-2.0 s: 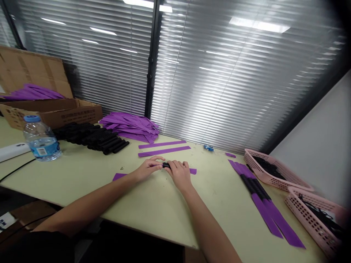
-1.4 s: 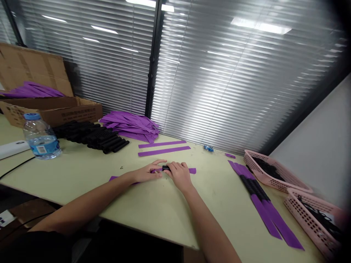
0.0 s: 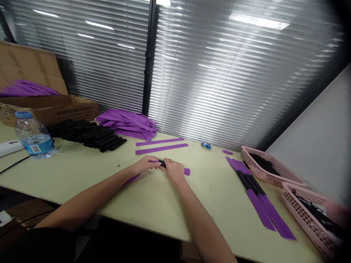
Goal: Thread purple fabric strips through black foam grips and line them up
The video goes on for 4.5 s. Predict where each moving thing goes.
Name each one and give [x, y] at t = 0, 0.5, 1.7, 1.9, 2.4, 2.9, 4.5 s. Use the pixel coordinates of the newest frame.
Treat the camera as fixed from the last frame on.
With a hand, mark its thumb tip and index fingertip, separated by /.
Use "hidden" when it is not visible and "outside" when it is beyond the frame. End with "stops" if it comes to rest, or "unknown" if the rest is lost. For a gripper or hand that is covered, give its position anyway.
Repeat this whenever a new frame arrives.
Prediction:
black foam grip: [166, 164] [166, 164] [174, 158] [174, 158] [174, 156] [175, 156] [175, 159]
left hand: [161, 164]/[159, 168] [160, 165]/[155, 169] [160, 166]/[160, 171] [160, 165]/[161, 171] [161, 162]/[164, 163] [159, 162]/[155, 167] [161, 161]/[159, 162]
right hand: [159, 165]/[166, 164] [160, 165]/[166, 164] [162, 164]/[170, 149] [162, 165]/[169, 149] [161, 162]/[175, 146] [164, 160]/[175, 146] [166, 159]/[171, 148]

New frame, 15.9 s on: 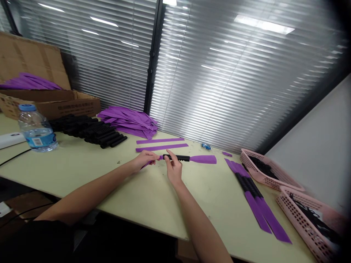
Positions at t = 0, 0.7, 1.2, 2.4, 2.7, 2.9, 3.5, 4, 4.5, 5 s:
black foam grip: [177, 158] [176, 158] [176, 159] [174, 158] [176, 157] [176, 157] [182, 155] [161, 161] [157, 165] [155, 164]
purple fabric strip: [170, 157] [170, 158] [171, 158] [170, 158] [172, 158] [172, 158] [176, 159] [161, 174] stops
left hand: [161, 157]/[159, 160] [161, 159]/[159, 160] [160, 159]/[159, 160] [161, 160]/[160, 160] [160, 158]/[161, 159] [161, 159]/[162, 162] [161, 172]/[164, 172] [157, 152]/[159, 155] [155, 149]/[152, 152] [153, 148]/[150, 148]
right hand: [167, 157]/[167, 151] [165, 159]/[165, 152] [163, 159]/[164, 152] [163, 159]/[163, 152] [166, 157]/[166, 151] [171, 156]/[169, 150] [178, 152]/[185, 148] [157, 163]/[163, 157] [153, 168]/[153, 161] [151, 170]/[152, 166]

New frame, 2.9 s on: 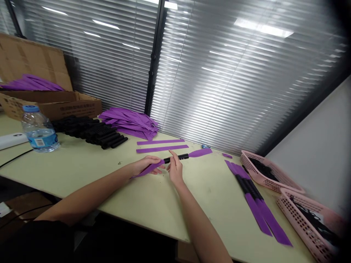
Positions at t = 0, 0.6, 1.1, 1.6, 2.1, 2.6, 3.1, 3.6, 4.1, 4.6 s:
black foam grip: [177, 158] [182, 156] [161, 162] [157, 166] [156, 165] [155, 165] [155, 168] [155, 175] stops
purple fabric strip: [172, 159] [176, 160] [161, 176] [160, 178] [159, 177] [159, 176] [158, 179] [155, 185] stops
left hand: [161, 161]/[162, 163] [162, 173]/[165, 173] [158, 153]/[159, 156] [156, 150]/[153, 153] [154, 149]/[151, 149] [151, 146]/[147, 147] [153, 150]/[151, 144] [158, 158]/[158, 151] stops
right hand: [172, 157]/[169, 151] [179, 153]/[185, 150] [158, 164]/[164, 158] [154, 169]/[153, 162] [152, 171]/[153, 167] [151, 171]/[156, 169] [154, 168]/[155, 170] stops

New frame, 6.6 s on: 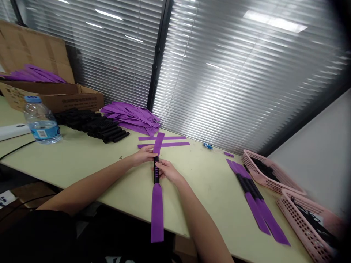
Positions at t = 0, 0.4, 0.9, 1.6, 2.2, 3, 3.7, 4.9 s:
black foam grip: [156, 169] [156, 170] [156, 170] [150, 155] [142, 146] [161, 155] [163, 157] [167, 161]
purple fabric strip: [157, 180] [156, 180] [156, 181] [152, 161] [145, 149] [164, 157] [165, 157] [169, 163]
left hand: [159, 155]/[160, 149] [159, 156]/[159, 151] [159, 155]/[159, 149] [149, 143]/[147, 140] [133, 136]/[132, 134] [140, 139]/[139, 134] [141, 139]/[140, 135] [160, 162]/[163, 157]
right hand: [154, 163]/[156, 166] [154, 163]/[156, 166] [154, 163]/[156, 166] [154, 164]/[155, 166] [161, 163]/[161, 163] [191, 161]/[195, 159] [182, 157]/[185, 153] [162, 162]/[162, 157]

